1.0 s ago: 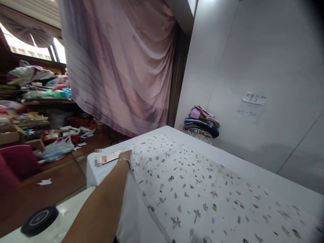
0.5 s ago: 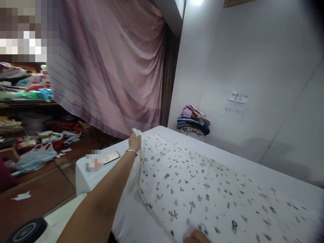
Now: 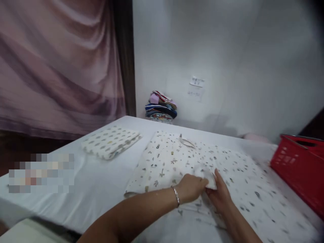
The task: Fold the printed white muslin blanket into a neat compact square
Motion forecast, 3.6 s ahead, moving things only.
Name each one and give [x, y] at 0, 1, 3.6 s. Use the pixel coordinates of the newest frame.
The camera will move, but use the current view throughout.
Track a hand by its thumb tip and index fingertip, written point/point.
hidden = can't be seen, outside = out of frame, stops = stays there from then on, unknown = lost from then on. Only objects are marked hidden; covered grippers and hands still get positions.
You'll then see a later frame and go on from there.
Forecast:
printed white muslin blanket: [202, 172] [194, 174] [227, 184]
left hand: [201, 188]/[205, 185] [171, 181]/[181, 176] [172, 198]/[174, 186]
right hand: [212, 169]/[204, 171] [217, 167]/[214, 162] unknown

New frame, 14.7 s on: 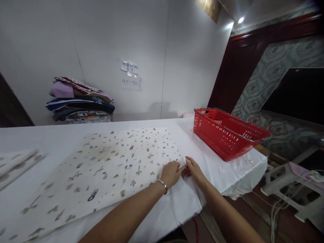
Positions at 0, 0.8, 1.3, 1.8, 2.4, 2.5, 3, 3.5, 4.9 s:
printed white muslin blanket: [109, 169] [113, 166] [116, 164] [117, 163] [118, 162] [118, 162] [118, 161] [117, 162] [115, 163]
left hand: [181, 169]/[180, 170] [181, 167]/[181, 173] [182, 171]/[183, 172] [178, 162]/[179, 165] [182, 166]/[181, 171] [179, 164]/[178, 171] [175, 156]/[174, 160] [181, 169]/[180, 171] [182, 173]/[183, 172]
right hand: [187, 159]/[184, 158] [185, 167]/[186, 159] [187, 164]/[187, 158] [187, 164]/[187, 159] [188, 163]/[187, 158] [187, 164]/[186, 158] [186, 166]/[187, 158] stops

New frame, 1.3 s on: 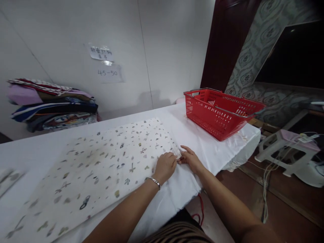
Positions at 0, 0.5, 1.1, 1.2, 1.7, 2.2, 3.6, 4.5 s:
left hand: [176, 160]/[178, 161] [171, 152]/[173, 155] [175, 156]/[175, 160] [173, 154]/[172, 161] [166, 148]/[167, 151] [175, 159]/[175, 160] [177, 162]/[178, 161] [172, 158]/[174, 154]
right hand: [181, 152]/[180, 146] [180, 153]/[180, 147] [181, 152]/[180, 147] [181, 153]/[180, 147] [179, 155]/[180, 147] [180, 156]/[180, 147] [179, 156]/[179, 148] [173, 150]/[174, 142]

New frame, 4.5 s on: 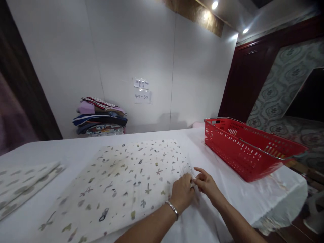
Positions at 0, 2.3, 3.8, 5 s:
printed white muslin blanket: [122, 184] [130, 173] [142, 183] [129, 186]
left hand: [190, 188]/[192, 184] [193, 194]/[191, 190] outside outside
right hand: [193, 179]/[193, 169] [180, 140]/[180, 141] unknown

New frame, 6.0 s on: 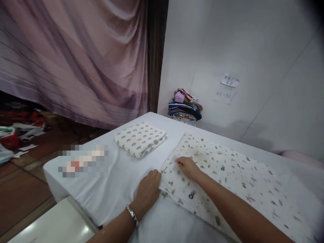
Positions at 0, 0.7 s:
printed white muslin blanket: [225, 184] [223, 177]
right hand: [179, 164]/[174, 165] [181, 154]/[179, 154]

